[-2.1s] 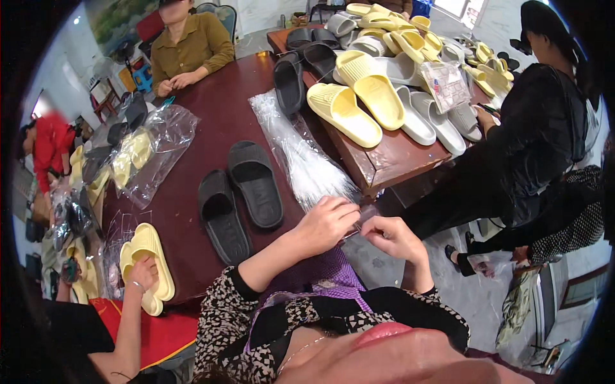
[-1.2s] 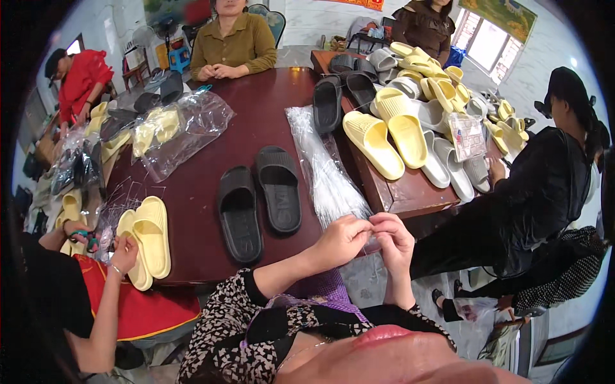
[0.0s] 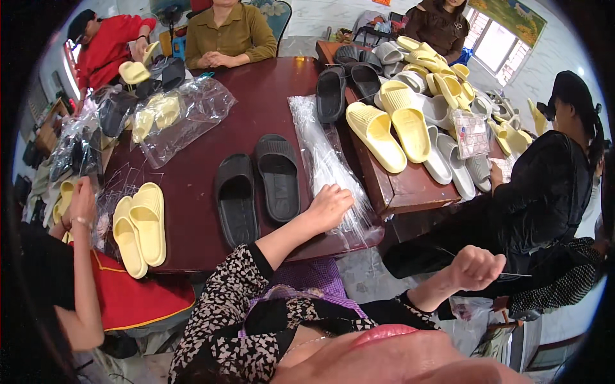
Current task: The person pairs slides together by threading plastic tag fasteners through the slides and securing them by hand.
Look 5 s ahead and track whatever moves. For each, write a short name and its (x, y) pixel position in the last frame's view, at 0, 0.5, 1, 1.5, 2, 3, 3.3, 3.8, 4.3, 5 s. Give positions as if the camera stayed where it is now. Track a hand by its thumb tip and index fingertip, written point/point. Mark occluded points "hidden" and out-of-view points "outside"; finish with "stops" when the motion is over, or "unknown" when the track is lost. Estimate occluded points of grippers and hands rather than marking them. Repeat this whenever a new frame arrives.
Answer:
black slide: (236, 202) (236, 202) (236, 202) (236, 202) (236, 202) (243, 226) (247, 226) (249, 230) (238, 214) (238, 214)
black slide: (279, 178) (279, 178) (279, 178) (279, 178) (279, 178) (283, 205) stops
clear plastic tag fastener: (485, 269) (468, 255) (348, 232) (274, 213) (274, 167) (256, 155) (244, 150) (241, 142) (247, 137) (250, 141)
left hand: (347, 208)/(348, 206) (393, 265)/(402, 257) (301, 274)/(304, 268) (262, 225)/(261, 223) (257, 198)/(255, 199) (249, 191)/(251, 189) (250, 189)/(253, 186) (251, 187)/(252, 183) (243, 146)/(247, 137) (245, 143)/(248, 143)
right hand: (493, 272)/(490, 275) (496, 253)/(489, 260) (357, 189)/(353, 191) (294, 172)/(298, 172) (290, 133)/(297, 131) (264, 147)/(263, 144) (247, 145)/(243, 143) (243, 137)/(239, 137) (251, 136)/(245, 134) (257, 146)/(254, 145)

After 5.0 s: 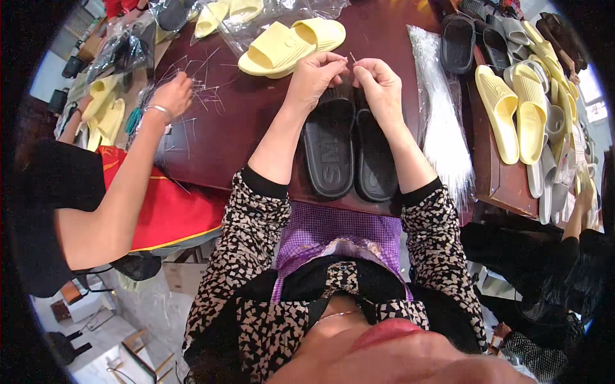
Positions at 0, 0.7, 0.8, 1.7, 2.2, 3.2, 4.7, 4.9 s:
black slide: (329, 142) (329, 142) (329, 142) (329, 142) (329, 142) (334, 136) (479, 40) hidden
black slide: (375, 149) (375, 149) (375, 149) (375, 149) (375, 149) (384, 127) (532, 85) (532, 85)
yellow slide: (279, 51) (279, 51) (279, 51) (279, 51) (279, 51) (273, 69) (315, 72) (306, 63)
yellow slide: (317, 36) (317, 36) (317, 36) (317, 36) (317, 36) (306, 55) (383, 68) (402, 63)
left hand: (344, 62)/(348, 63) (345, 62)/(346, 62) (344, 61)/(345, 61) (341, 64)/(345, 65) (344, 68)/(347, 68) (248, 78)/(248, 77) (280, 70)/(284, 63) (255, 70)/(258, 65)
right hand: (357, 69)/(355, 66) (356, 73)/(354, 73) (356, 73)/(354, 73) (353, 71)/(351, 70) (352, 71)/(352, 70) (352, 120)/(359, 119) (410, 67)/(406, 72) (444, 60)/(439, 64)

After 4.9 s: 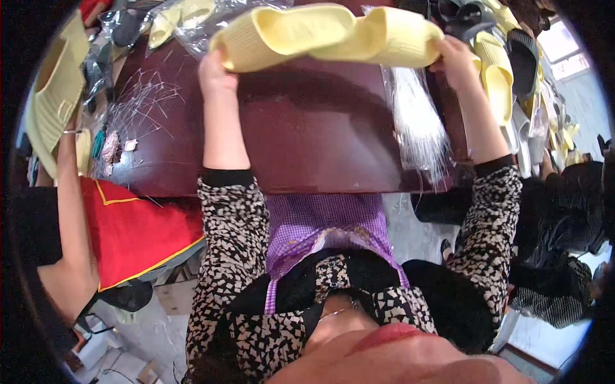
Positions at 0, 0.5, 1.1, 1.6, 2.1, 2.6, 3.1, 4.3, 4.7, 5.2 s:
yellow slide: (279, 36) (290, 102) (284, 103) stops
yellow slide: (382, 38) (418, 120) (342, 91) stops
clear plastic tag fastener: hidden hidden hidden (431, 176) (463, 198) (459, 175) (444, 178) (461, 169) (437, 135) (378, 96)
left hand: (221, 44)/(224, 40) (258, 40)/(261, 38) (239, 38)/(236, 35) (245, 37)/(242, 35) (432, 156)/(442, 145) (444, 176)/(443, 172) (433, 172)/(439, 155) (442, 175)/(454, 158) (391, 141)/(402, 133) (354, 145)/(352, 142)
right hand: (434, 36)/(426, 40) (433, 28)/(425, 30) (453, 144)/(453, 138) (442, 180)/(443, 177) (479, 222)/(479, 221) (497, 206)/(493, 198) (465, 185)/(461, 179) (508, 157)/(497, 146) (481, 110)/(464, 103) (392, 109)/(384, 111)

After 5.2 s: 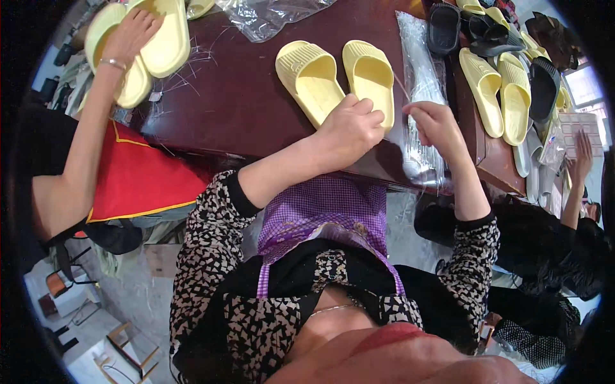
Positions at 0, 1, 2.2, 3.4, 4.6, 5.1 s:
yellow slide: (309, 82) (315, 84) (324, 109) (343, 111) stops
yellow slide: (370, 82) (374, 89) (377, 125) stops
clear plastic tag fastener: (402, 94) (366, 76) hidden hidden (403, 60) (401, 53)
left hand: (371, 138)/(369, 134) (345, 81)/(341, 83) (348, 103)/(351, 96) unknown
right hand: (414, 110)/(407, 112) (384, 61)/(382, 61) (299, 61)/(299, 62) (384, 67)/(386, 65) (418, 62)/(415, 60) (405, 61)/(404, 60)

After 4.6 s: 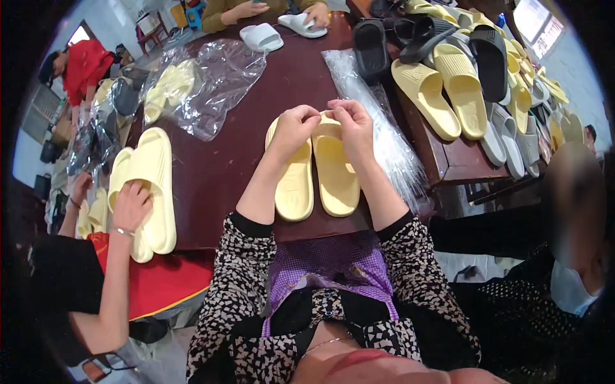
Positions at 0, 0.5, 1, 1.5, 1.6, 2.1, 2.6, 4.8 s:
left hand: (317, 115)/(319, 113) (313, 110)/(316, 108) (315, 109)/(315, 107) (316, 108)/(316, 107) (316, 108)/(316, 107) (316, 110)/(317, 109) (315, 114)/(316, 113) (262, 102)/(265, 96)
right hand: (336, 109)/(334, 109) (326, 113)/(325, 113) stops

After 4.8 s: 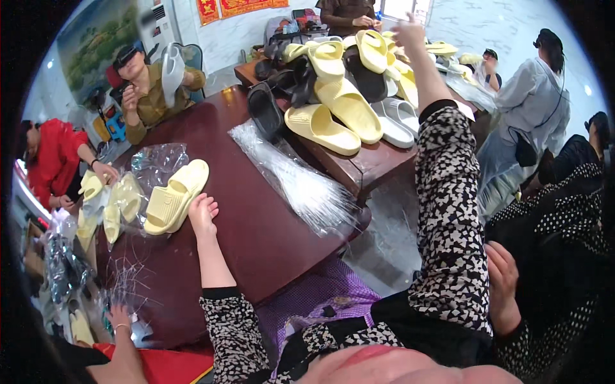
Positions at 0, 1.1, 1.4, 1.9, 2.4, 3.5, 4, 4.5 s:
pair of yellow slides: (177, 198) (177, 198) (177, 198) (177, 198) (177, 198) (177, 198) (215, 177) (281, 165)
clear plastic tag fastener: hidden (392, 227) (403, 223) (399, 220) (453, 238) (406, 236) hidden hidden
left hand: (244, 167)/(245, 161) (243, 181)/(244, 175) (281, 181)/(280, 174) (367, 211)/(370, 191) (365, 212)/(366, 193) (377, 262)/(384, 253) (198, 184)/(196, 183) (241, 203)/(243, 195)
right hand: outside (400, 229)/(401, 227) (413, 231)/(414, 229) (427, 213)/(423, 211) (500, 238)/(495, 238) (461, 187)/(455, 188) (448, 211)/(441, 212) (391, 178)/(384, 172)

